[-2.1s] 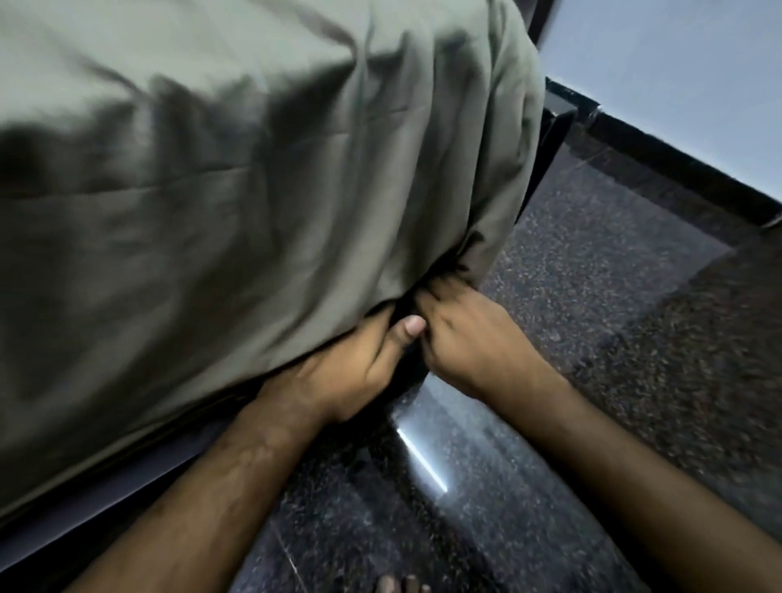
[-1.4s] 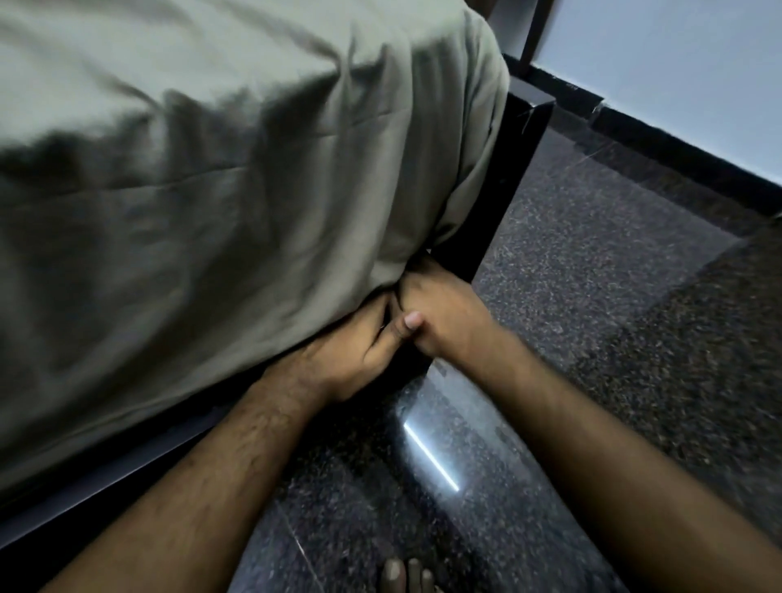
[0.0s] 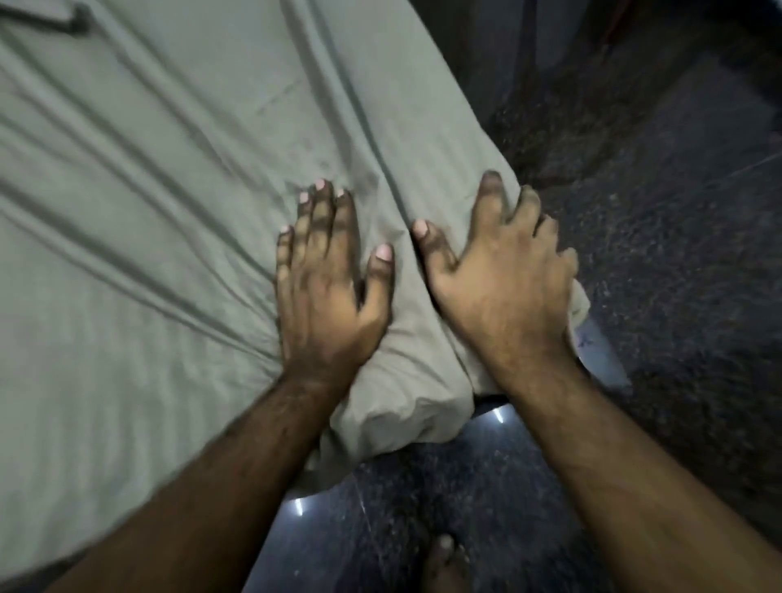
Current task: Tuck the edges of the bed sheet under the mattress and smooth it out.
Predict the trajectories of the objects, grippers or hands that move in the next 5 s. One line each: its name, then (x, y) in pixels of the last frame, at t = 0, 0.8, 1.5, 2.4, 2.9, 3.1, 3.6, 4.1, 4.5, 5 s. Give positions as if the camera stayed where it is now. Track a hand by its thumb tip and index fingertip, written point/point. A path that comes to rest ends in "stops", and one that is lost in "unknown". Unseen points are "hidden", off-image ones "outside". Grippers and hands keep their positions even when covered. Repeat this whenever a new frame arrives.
olive green striped bed sheet: (220, 232) (180, 123) (223, 23) outside outside outside outside outside outside outside
left hand: (376, 248)/(337, 192) (412, 190)/(346, 201) (464, 113)/(380, 82) outside outside outside outside outside outside outside
right hand: (427, 223)/(500, 176) (455, 189)/(504, 167) (505, 138)/(500, 165) outside outside outside outside outside outside outside

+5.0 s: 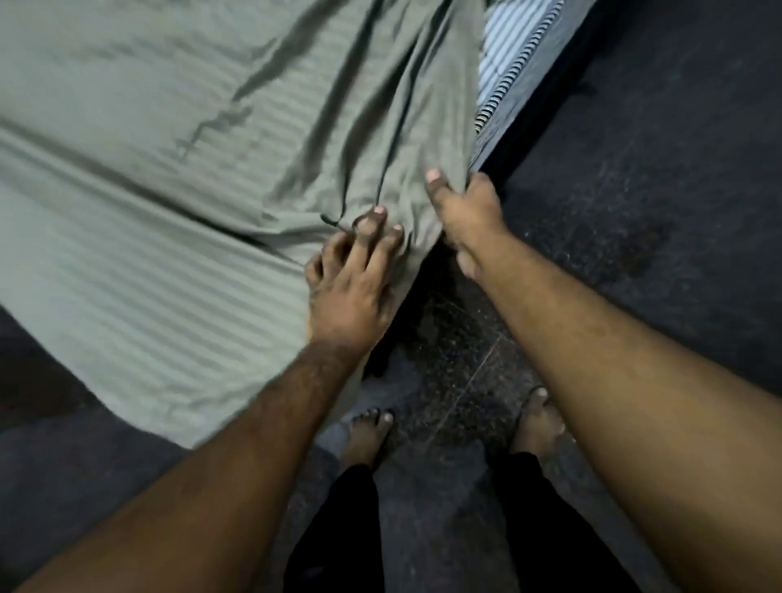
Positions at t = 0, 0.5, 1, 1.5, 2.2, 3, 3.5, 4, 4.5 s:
olive green striped bed sheet: (226, 165) (304, 220) (339, 244) (302, 260) (248, 272) (275, 237) (313, 255) (332, 262) (323, 244)
left hand: (390, 293)/(393, 231) (414, 402)/(398, 401) (369, 398)/(413, 357) outside/(222, 581) outside (392, 547)/(394, 515) (409, 577)/(409, 531) (429, 554)/(435, 554) (443, 504)/(440, 503)
right hand: (429, 173)/(439, 182) (482, 315)/(482, 340) (501, 418)/(479, 438) (496, 465)/(485, 448) (465, 560)/(458, 491) (425, 336)/(399, 350) (527, 375)/(502, 388) (540, 385)/(519, 389) (479, 442)/(478, 445)

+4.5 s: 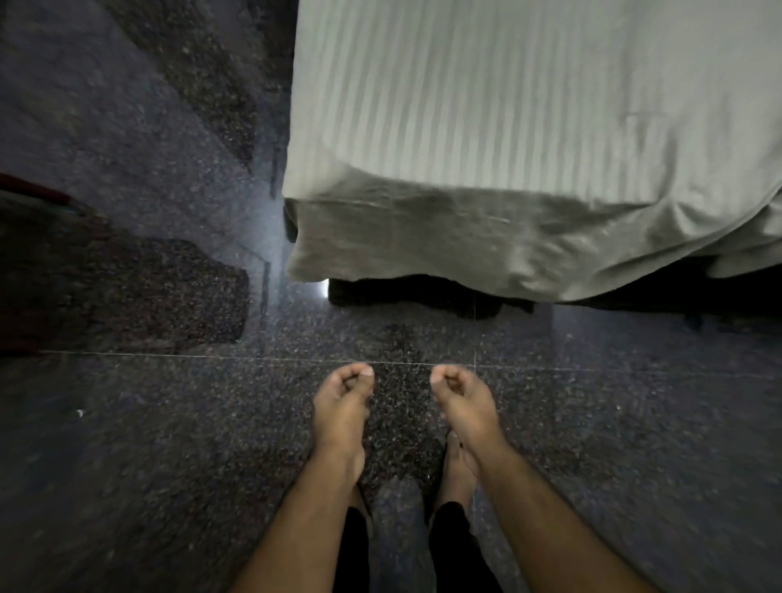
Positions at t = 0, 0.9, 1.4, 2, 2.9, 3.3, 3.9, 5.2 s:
olive green striped bed sheet: (538, 134) (455, 149) (458, 136) (465, 119) (510, 103) (510, 108) (536, 83) (512, 89)
left hand: (368, 370)/(367, 368) (380, 243)/(376, 235) (380, 253)/(375, 240) (375, 230)/(375, 245) (406, 219)/(407, 198) (425, 234)/(409, 234) (501, 256)/(508, 231) (484, 266)/(503, 235)
right hand: (434, 370)/(432, 370) (399, 259)/(389, 232) (409, 269)/(403, 242) (408, 256)/(408, 230) (464, 257)/(457, 229) (459, 247)/(467, 224) (557, 286)/(554, 251) (542, 238)/(547, 236)

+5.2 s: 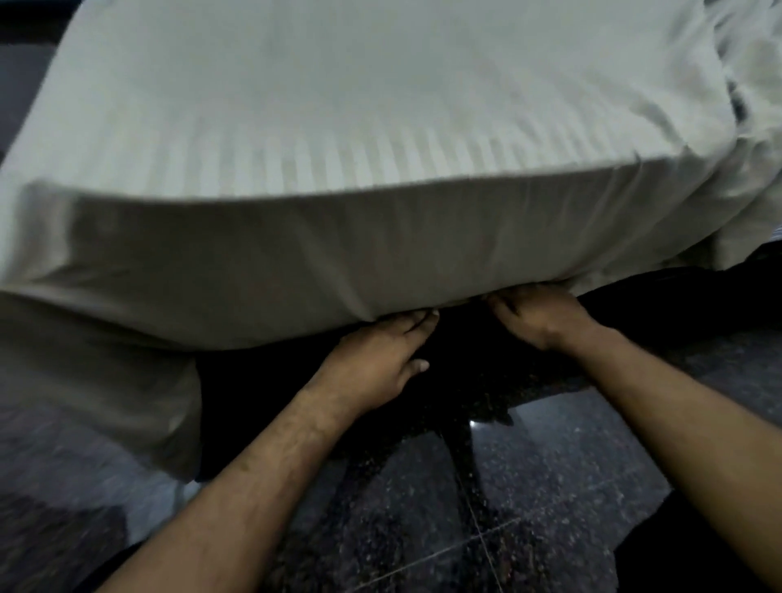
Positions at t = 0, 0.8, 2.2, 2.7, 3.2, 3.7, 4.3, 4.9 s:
olive green striped bed sheet: (379, 147) (355, 84) (204, 96) (164, 91) (243, 117) (195, 125) (239, 53) (252, 87)
left hand: (430, 357)/(437, 304) (103, 325)/(63, 274) outside outside outside outside (22, 309)/outside (142, 347)/(155, 348)
right hand: (489, 294)/(492, 295) (97, 328)/(82, 286) outside/(70, 346) (34, 420)/(40, 411) (197, 321)/(173, 333) (207, 353)/(172, 339) (55, 329)/(6, 256) (118, 352)/(53, 261)

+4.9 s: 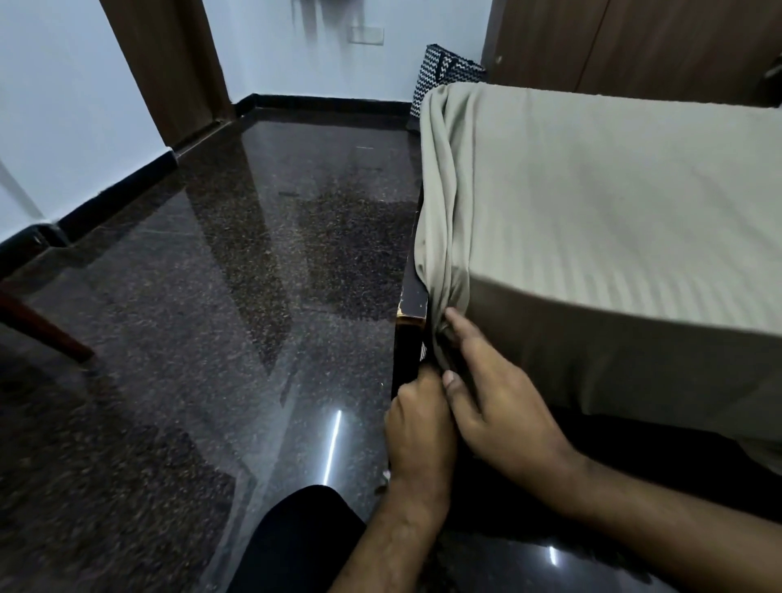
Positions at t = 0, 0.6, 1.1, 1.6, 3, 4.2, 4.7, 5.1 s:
olive green striped bed sheet: (611, 238) (602, 239) (599, 238) (575, 239) (579, 253) hidden (639, 244) (678, 244)
left hand: (443, 374)/(441, 376) (443, 392)/(445, 364) (464, 383)/(460, 353) (416, 397)/(423, 380) (428, 381)/(452, 371) unknown
right hand: (450, 375)/(442, 309) (434, 368)/(422, 304) (474, 397)/(440, 354) (423, 399)/(402, 361) (470, 461)/(457, 430) unknown

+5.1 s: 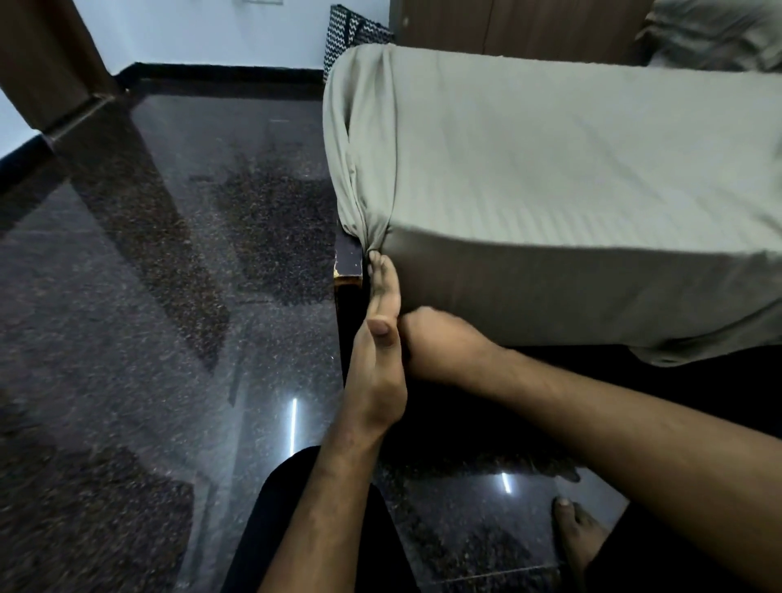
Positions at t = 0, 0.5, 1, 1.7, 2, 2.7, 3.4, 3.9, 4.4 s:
olive green striped bed sheet: (568, 183) (580, 164) (567, 161) (581, 164) (618, 158) (561, 171) (760, 176) (772, 172) outside
right hand: (400, 345)/(397, 339) (390, 202)/(379, 189) (381, 206)/(350, 210) (381, 274)/(393, 201) (399, 241)/(406, 191) (707, 289)/(734, 222) outside outside outside

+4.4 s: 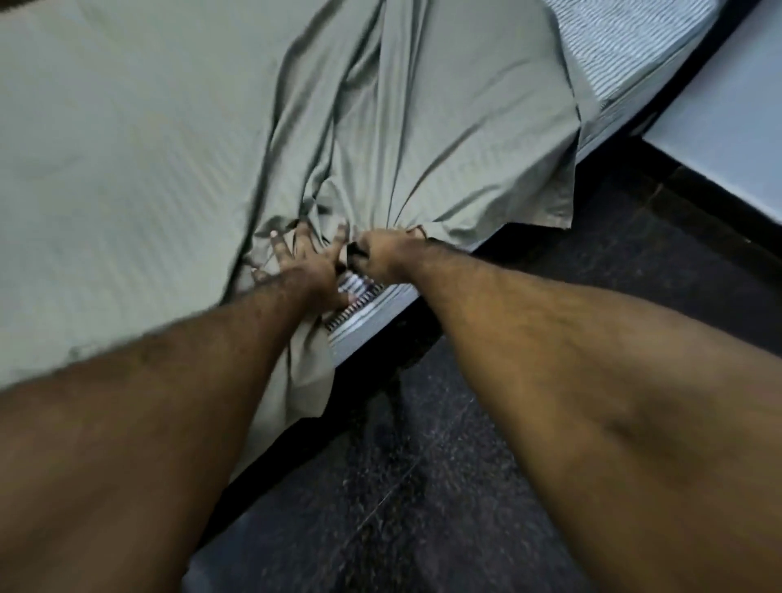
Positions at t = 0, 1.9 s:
olive green striped bed sheet: (244, 159) (606, 34)
left hand: (362, 296)/(339, 214) outside
right hand: (345, 257)/(358, 256) outside/(775, 28)

